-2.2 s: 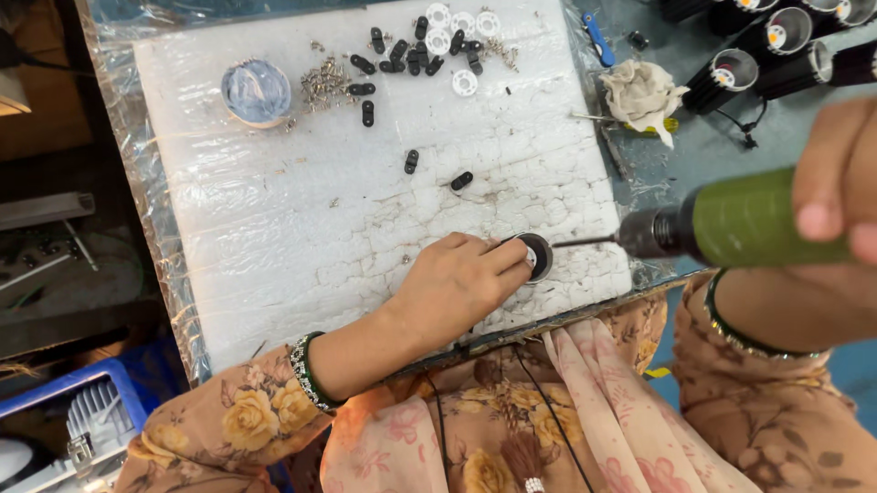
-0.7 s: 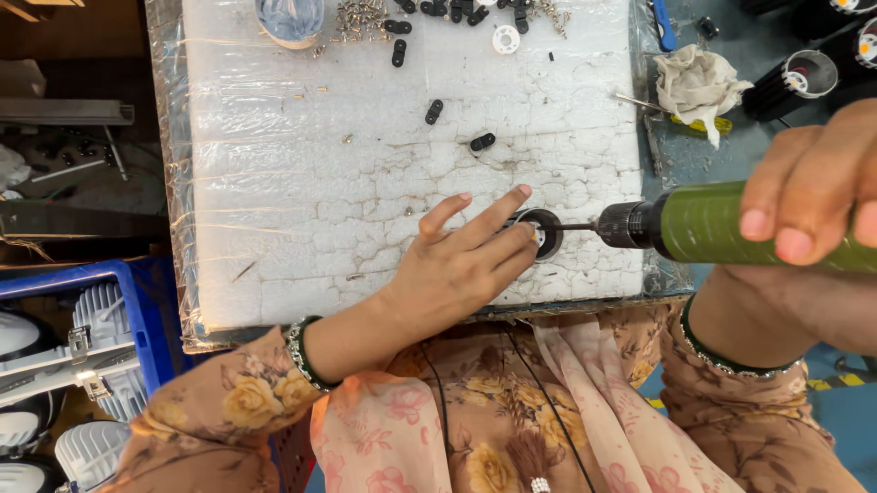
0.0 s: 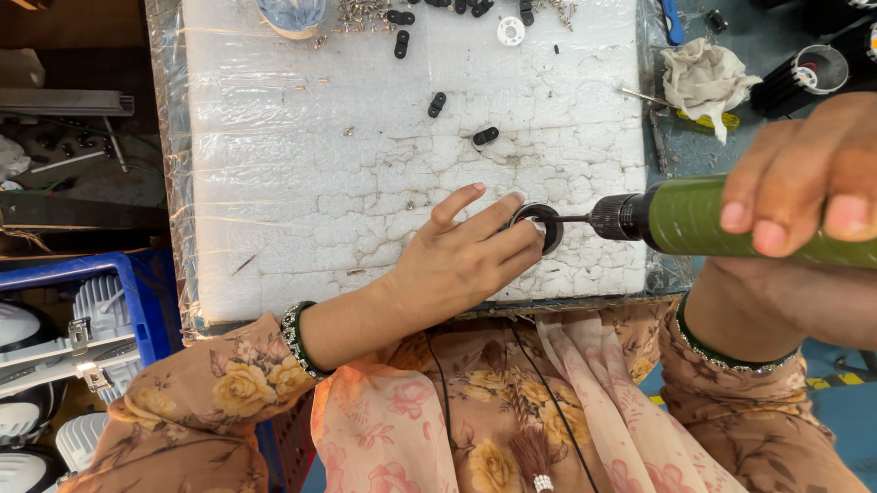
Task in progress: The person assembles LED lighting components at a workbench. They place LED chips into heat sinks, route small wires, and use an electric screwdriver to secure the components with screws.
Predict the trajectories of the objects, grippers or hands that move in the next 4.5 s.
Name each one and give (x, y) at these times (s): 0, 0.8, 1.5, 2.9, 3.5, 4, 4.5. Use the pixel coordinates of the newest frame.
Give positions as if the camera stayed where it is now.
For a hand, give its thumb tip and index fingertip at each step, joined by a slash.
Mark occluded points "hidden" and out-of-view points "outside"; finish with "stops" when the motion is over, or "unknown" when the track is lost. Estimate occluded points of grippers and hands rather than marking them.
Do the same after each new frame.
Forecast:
green electric screwdriver: (719, 216) (696, 181) (687, 175) hidden hidden (844, 325) (863, 343)
left hand: (515, 247)/(524, 248) (511, 250)/(523, 248) (510, 247)/(517, 247) (508, 255)/(538, 211) (510, 277)/(539, 191) (545, 264)/(550, 186) (528, 104)/(537, 85)
right hand: outside/(851, 231) (855, 138)/(779, 171) outside/(771, 147) unknown

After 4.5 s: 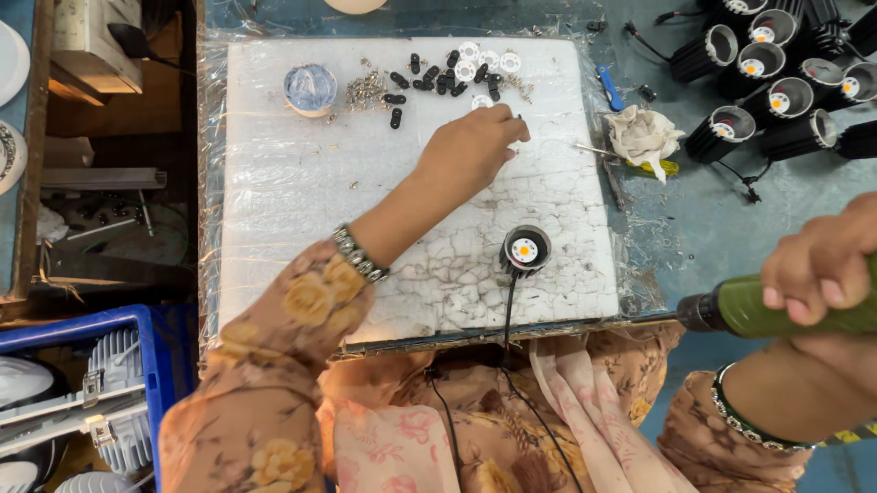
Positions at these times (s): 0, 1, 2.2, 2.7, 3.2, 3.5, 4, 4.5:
green electric screwdriver: (774, 305) (787, 150) hidden hidden hidden (770, 290) (726, 266) (710, 281)
black finned LED heat sink with cable: (525, 251) (525, 251) (525, 251) (537, 248) (542, 253) (541, 254) (540, 257) (532, 258)
left hand: (511, 161)/(517, 147) (537, 185)/(548, 179) (542, 210)/(551, 174) (509, 298)/(528, 257) (525, 264)/(531, 270) (523, 261)/(528, 271) (530, 269)/(531, 273) (521, 268)/(520, 274)
right hand: (798, 314)/(858, 296) outside unknown

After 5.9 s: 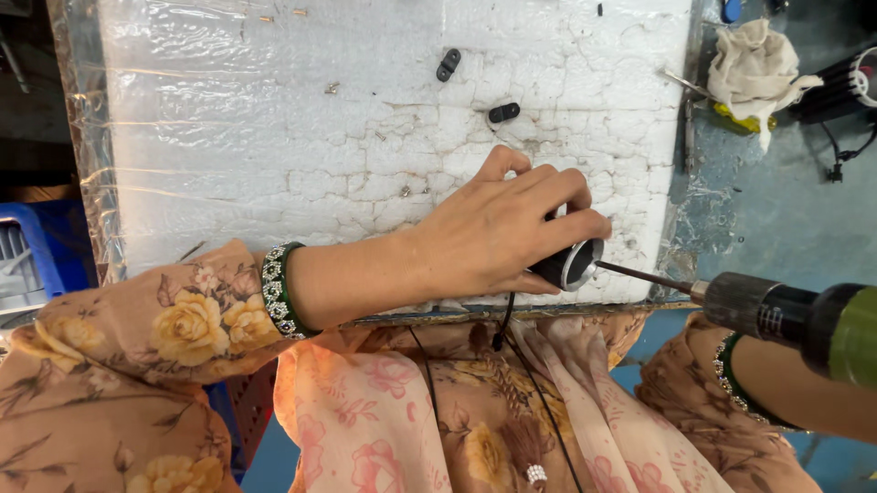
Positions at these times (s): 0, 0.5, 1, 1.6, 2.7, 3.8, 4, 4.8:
green electric screwdriver: hidden hidden (790, 283) (722, 244) hidden hidden hidden hidden
black finned LED heat sink with cable: (567, 259) (561, 245) (562, 245) (551, 250) (579, 234) (560, 182) stops
left hand: (553, 295)/(601, 234) (551, 295)/(595, 219) (547, 294)/(598, 221) (534, 297)/(588, 228) (564, 287)/(614, 193) (568, 239)/(591, 156) (563, 237)/(582, 200) (561, 181)/(577, 163)

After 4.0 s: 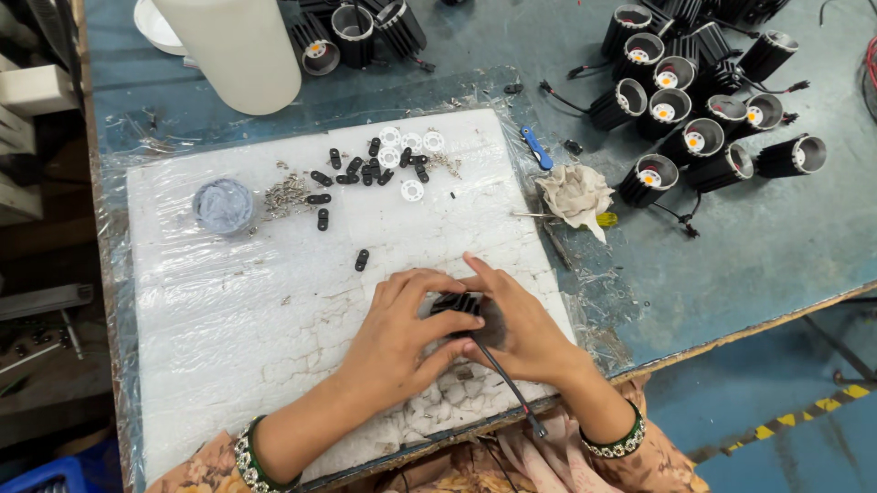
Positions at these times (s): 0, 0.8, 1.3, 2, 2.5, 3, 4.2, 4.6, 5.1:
black finned LED heat sink with cable: (459, 312) (461, 314) (457, 321) (464, 325) (471, 344) (464, 321) (454, 337) stops
left hand: (468, 351)/(470, 322) (455, 313)/(464, 297) (459, 338)/(469, 317) (472, 354)/(457, 329) (460, 348)/(463, 334) (475, 329)/(465, 299) (461, 313)/(450, 312) stops
right hand: (466, 347)/(469, 255) (458, 346)/(473, 263) (463, 355)/(478, 279) (460, 357)/(480, 271) (466, 358)/(474, 281) (463, 355)/(516, 263) (453, 374)/(462, 313) (456, 374)/(475, 314) (455, 375)/(464, 319)

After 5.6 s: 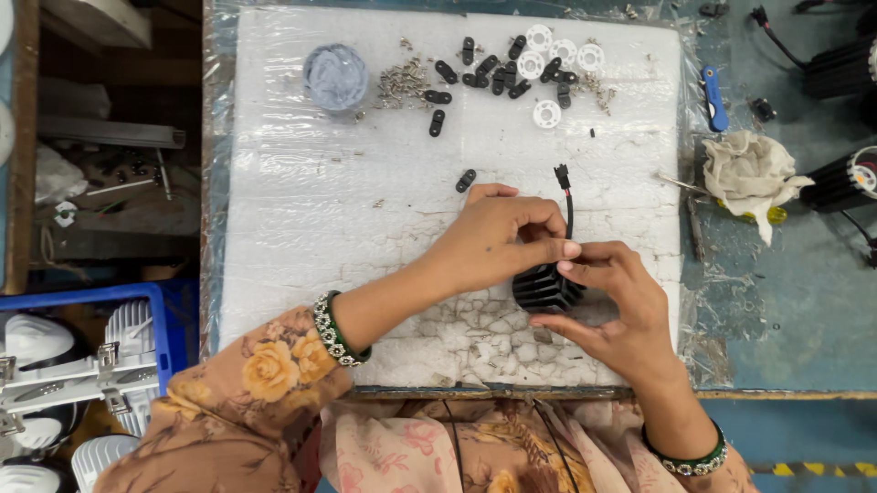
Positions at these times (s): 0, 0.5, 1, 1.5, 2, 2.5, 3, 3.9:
black oval cable clamp: (466, 181) (466, 181) (476, 183) (558, 278) (557, 280) stops
left hand: (574, 256)/(552, 252) (462, 163)/(445, 155) (485, 196)/(472, 183) (557, 293)/(553, 275) (563, 290)/(557, 275) (565, 288)/(558, 276) (553, 292)/(540, 264) (546, 290)/(532, 258)
right hand: (534, 323)/(567, 266) (533, 321)/(565, 270) (533, 322)/(565, 266) (539, 323)/(570, 263) (537, 322)/(569, 261) (578, 297)/(567, 258) (565, 302)/(552, 269) (566, 297)/(545, 260)

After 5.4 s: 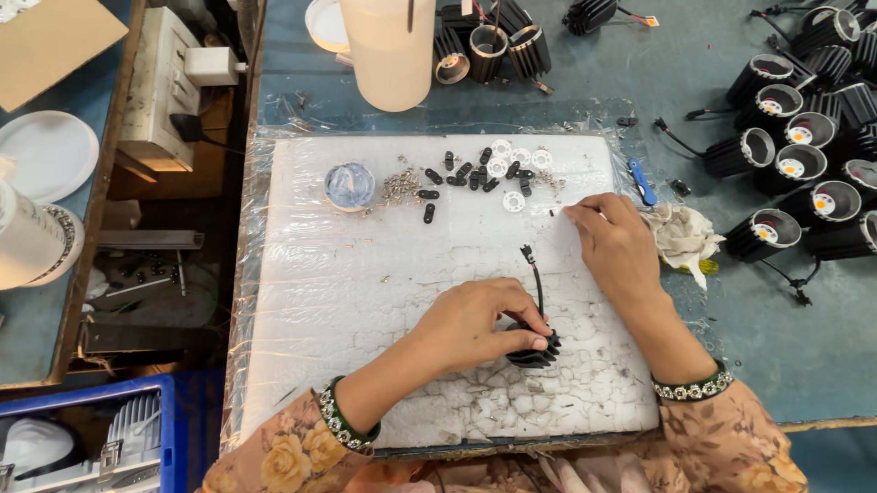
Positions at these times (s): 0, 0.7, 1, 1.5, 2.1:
small silver screw: hidden (570, 215) (573, 252) (555, 327) (552, 332)
right hand: (576, 220)/(568, 209) (573, 223)/(575, 218) (582, 258)/(579, 249) (566, 339)/(565, 327) (563, 361)/(558, 336)

